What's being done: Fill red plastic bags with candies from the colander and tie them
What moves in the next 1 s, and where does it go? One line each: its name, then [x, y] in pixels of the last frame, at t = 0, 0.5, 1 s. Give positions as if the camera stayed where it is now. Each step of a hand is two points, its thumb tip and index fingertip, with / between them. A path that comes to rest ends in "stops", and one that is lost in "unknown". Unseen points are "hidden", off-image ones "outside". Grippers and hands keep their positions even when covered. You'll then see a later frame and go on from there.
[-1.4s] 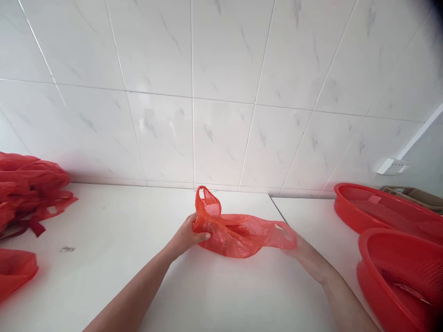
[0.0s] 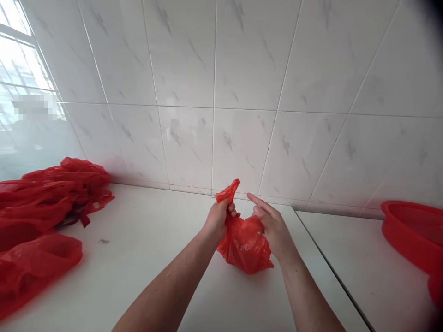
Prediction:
red plastic bag with candies: [244, 242] [246, 252] [240, 246]
left hand: [234, 199]/[228, 208] [258, 238]/[244, 200] [231, 202]/[236, 201]
right hand: [255, 206]/[248, 195] [251, 204]/[252, 219] [239, 220]/[235, 203]

